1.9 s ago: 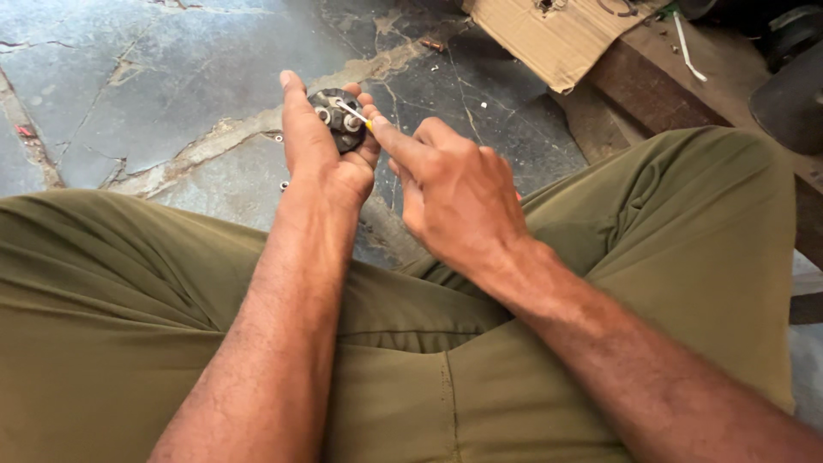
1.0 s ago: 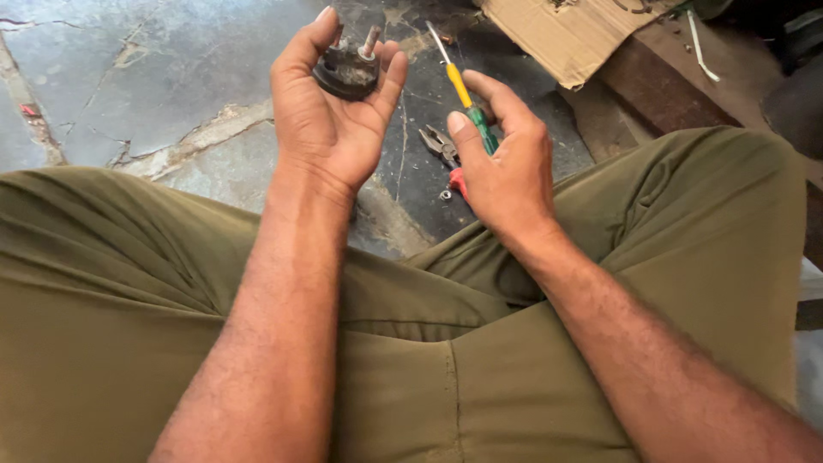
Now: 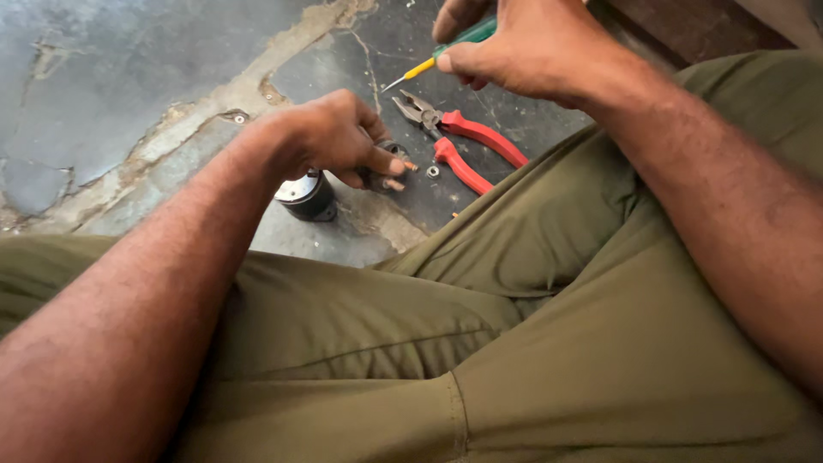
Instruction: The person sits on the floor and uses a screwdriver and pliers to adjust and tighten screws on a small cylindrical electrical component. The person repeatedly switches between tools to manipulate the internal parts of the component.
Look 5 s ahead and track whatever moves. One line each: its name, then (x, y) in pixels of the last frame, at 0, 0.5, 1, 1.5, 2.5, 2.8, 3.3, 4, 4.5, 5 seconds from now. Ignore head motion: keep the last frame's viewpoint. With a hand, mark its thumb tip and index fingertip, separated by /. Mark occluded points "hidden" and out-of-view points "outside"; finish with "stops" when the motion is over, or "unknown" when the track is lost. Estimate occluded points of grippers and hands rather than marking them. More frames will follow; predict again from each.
round black solenoid cap with copper studs: (383, 167) (387, 156) (386, 144) (387, 141) (379, 136) (381, 137) (386, 141) (388, 162) stops
green and yellow screwdriver: (438, 59) (431, 94) (408, 94) (399, 98) (394, 91) (396, 95) (401, 89) (402, 95) (403, 83) (399, 89)
left hand: (401, 170)/(381, 163) (371, 140)/(373, 115) (366, 150)/(382, 112) (364, 140)/(371, 101) (366, 102)/(383, 100) (374, 102)/(355, 100) (366, 146)/(384, 111) (375, 150)/(381, 132) (362, 146)/(385, 124) (365, 153)/(382, 126)
right hand: (445, 61)/(450, 38) (416, 64)/(475, 59) (415, 72)/(440, 60) (414, 81)/(406, 48) (403, 68)/(464, 76) (403, 71)/(412, 44) (407, 61)/(452, 62) (397, 64)/(451, 55) (399, 48)/(439, 44) (395, 57)/(450, 54)

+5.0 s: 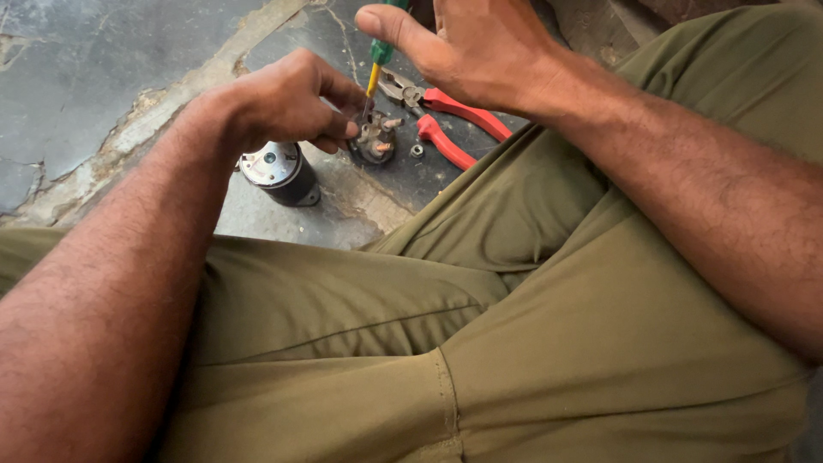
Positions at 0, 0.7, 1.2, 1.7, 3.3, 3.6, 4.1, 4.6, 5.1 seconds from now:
green and yellow screwdriver: (378, 62) (382, 64) (385, 60) (379, 64) (377, 71) (378, 76) (377, 81) (350, 74) (354, 70)
red-handled pliers: (436, 114) (436, 114) (436, 114) (436, 114) hidden (468, 37) outside (504, 44) (467, 11)
left hand: (348, 132)/(364, 105) (395, 111)/(386, 90) (408, 91)/(372, 100) (401, 96)/(393, 105) (400, 106)/(373, 121) (401, 113)/(367, 129) (395, 118)/(368, 134) (379, 109)/(359, 130) (383, 104)/(354, 127)
right hand: (371, 26)/(429, 23) (377, 31)/(416, 11) (376, 28)/outside outside/(464, 5) (508, 19)/(544, 16) (477, 91)/outside (462, 91)/(445, 26) (447, 4)/(478, 20) (442, 42)/(439, 11)

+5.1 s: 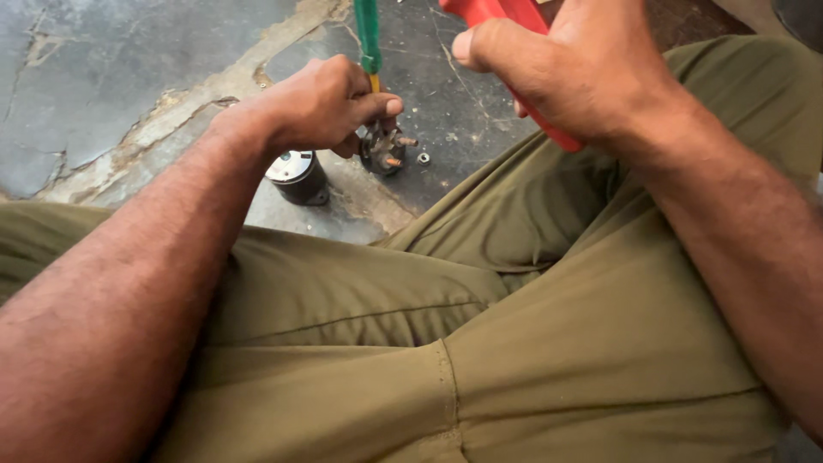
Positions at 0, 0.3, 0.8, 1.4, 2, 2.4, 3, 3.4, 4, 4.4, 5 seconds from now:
round black solenoid cap with copper studs: (383, 150) (383, 150) (383, 150) (383, 150) (383, 150) (383, 150) (408, 172) (397, 162) (272, 38) (267, 42) (293, 53)
green and yellow screwdriver: (372, 68) (370, 62) (381, 70) (384, 75) (364, 69) (386, 74) (431, 107) (437, 121) (423, 14) (393, 1) (358, 100)
red-handled pliers: (495, 15) (494, 21) (481, 24) (601, 25) (452, 74) (447, 125) stops
left hand: (398, 104)/(367, 125) (397, 92)/(377, 118) (399, 107)/(376, 107) (399, 113)/(366, 119) (395, 103)/(364, 123) (409, 113)/(372, 131) (406, 177)/(419, 120) (403, 188)/(389, 143) outside (215, 6)/(273, 1) outside/(292, 18)
right hand: (466, 45)/(464, 14) (468, 53)/(468, 26) (462, 72)/(460, 26) (466, 64)/(465, 32) (436, 86)/(444, 66) (402, 70)/(432, 34) (414, 75)/(445, 72) (426, 99)/(454, 77) outside (453, 2)/outside (365, 105)/(329, 81)

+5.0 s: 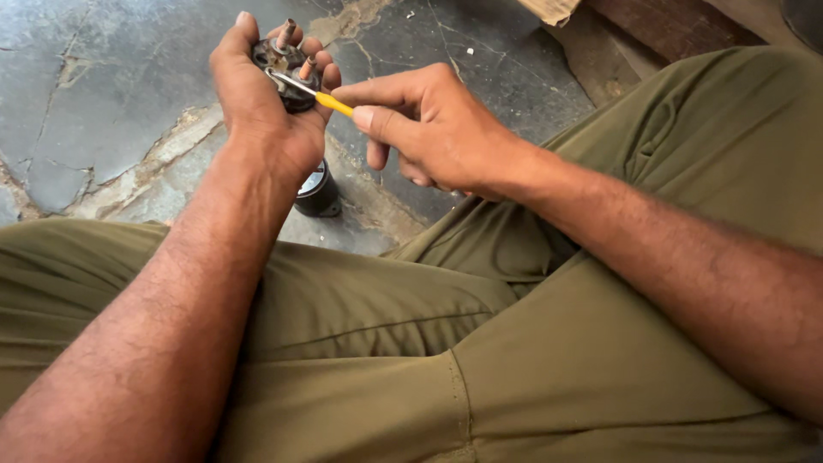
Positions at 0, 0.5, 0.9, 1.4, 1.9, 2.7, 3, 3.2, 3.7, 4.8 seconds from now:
round black solenoid cap with copper studs: (288, 72) (298, 76) (300, 84) (308, 92) (304, 88) (307, 79) (310, 75) (316, 67) (315, 52) (288, 75)
green and yellow screwdriver: (355, 113) (360, 106) (370, 106) (370, 101) (371, 95) (374, 98) (378, 94) (387, 82) (396, 77) (339, 99)
left hand: (237, 18)/(289, 32) (243, 19)/(296, 40) (234, 30)/(299, 48) (255, 42)/(319, 61) (256, 45)/(320, 58) (233, 21)/(316, 44) (258, 20)/(321, 34) (267, 1)/(322, 30) (272, 3)/(328, 40) (248, 17)/(294, 46)
right hand: (362, 118)/(327, 95) (363, 114)/(333, 88) (357, 114)/(337, 76) (388, 117)/(365, 94) (375, 100)/(348, 89) (366, 105)/(333, 64) (391, 109)/(359, 84) (388, 90)/(354, 62) (401, 75)/(373, 59) (346, 101)/(320, 75)

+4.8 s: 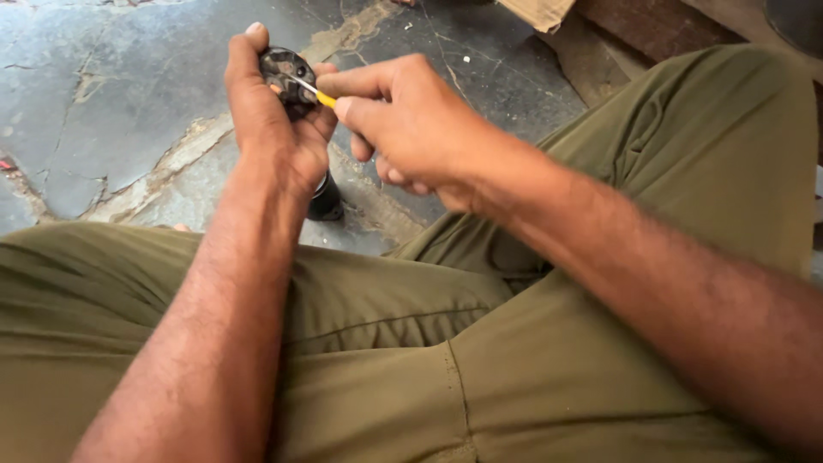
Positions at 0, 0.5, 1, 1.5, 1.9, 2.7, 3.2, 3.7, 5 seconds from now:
round black solenoid cap with copper studs: (288, 81) (353, 189) (373, 190) (372, 197) (365, 196) (353, 195) (368, 188) (350, 193) (348, 196)
green and yellow screwdriver: (338, 105) (410, 222) (437, 220) (414, 223) (408, 231) (402, 222) (409, 198) (368, 209) (383, 203)
left hand: (247, 25)/(293, 52) (319, 152)/(353, 167) (339, 148)/(373, 160) (337, 160)/(364, 174) (328, 166)/(360, 180) (311, 167)/(357, 170) (326, 150)/(355, 165) (309, 168)/(342, 177) (290, 177)/(340, 171)
right hand: (345, 108)/(319, 82) (414, 230)/(393, 200) (447, 227)/(407, 190) (404, 214)/(376, 185) (408, 232)/(381, 196) (396, 228)/(372, 196) (418, 194)/(396, 184) (370, 206)/(344, 178) (386, 213)/(365, 185)

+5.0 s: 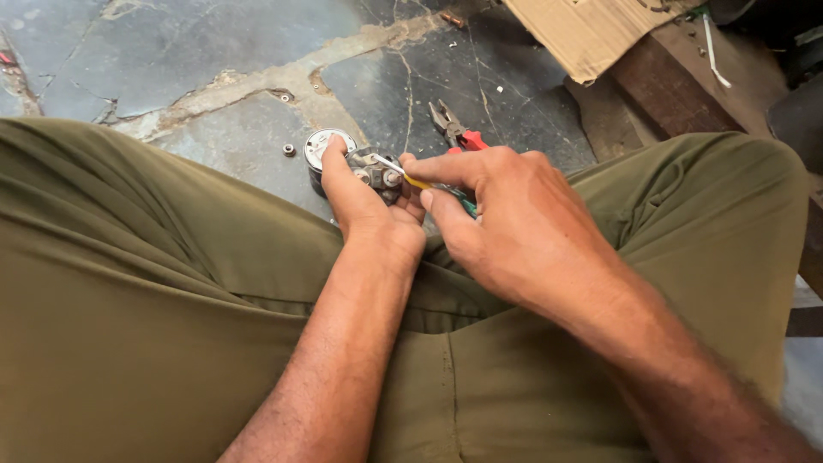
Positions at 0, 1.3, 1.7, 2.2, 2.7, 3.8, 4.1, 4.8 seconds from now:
round black solenoid cap with copper studs: (374, 175) (396, 164) (397, 165) (408, 180) (417, 176) (389, 128) (372, 140) (344, 120)
green and yellow screwdriver: (431, 188) (466, 155) (462, 156) (472, 125) (484, 112) (494, 111) (475, 135) (450, 147)
left hand: (329, 138)/(372, 150) (354, 118)/(416, 141) (363, 113)/(417, 147) (394, 133)/(421, 159) (403, 125)/(432, 155) (331, 91)/(410, 94) (331, 97)/(383, 100) (285, 83)/(346, 67)
right hand: (435, 197)/(417, 166) (481, 180)/(441, 140) (487, 181)/(440, 158) (494, 141)/(452, 125) (487, 128)/(473, 114) (498, 113)/(473, 92) (486, 138)/(458, 115) (459, 155)/(431, 124)

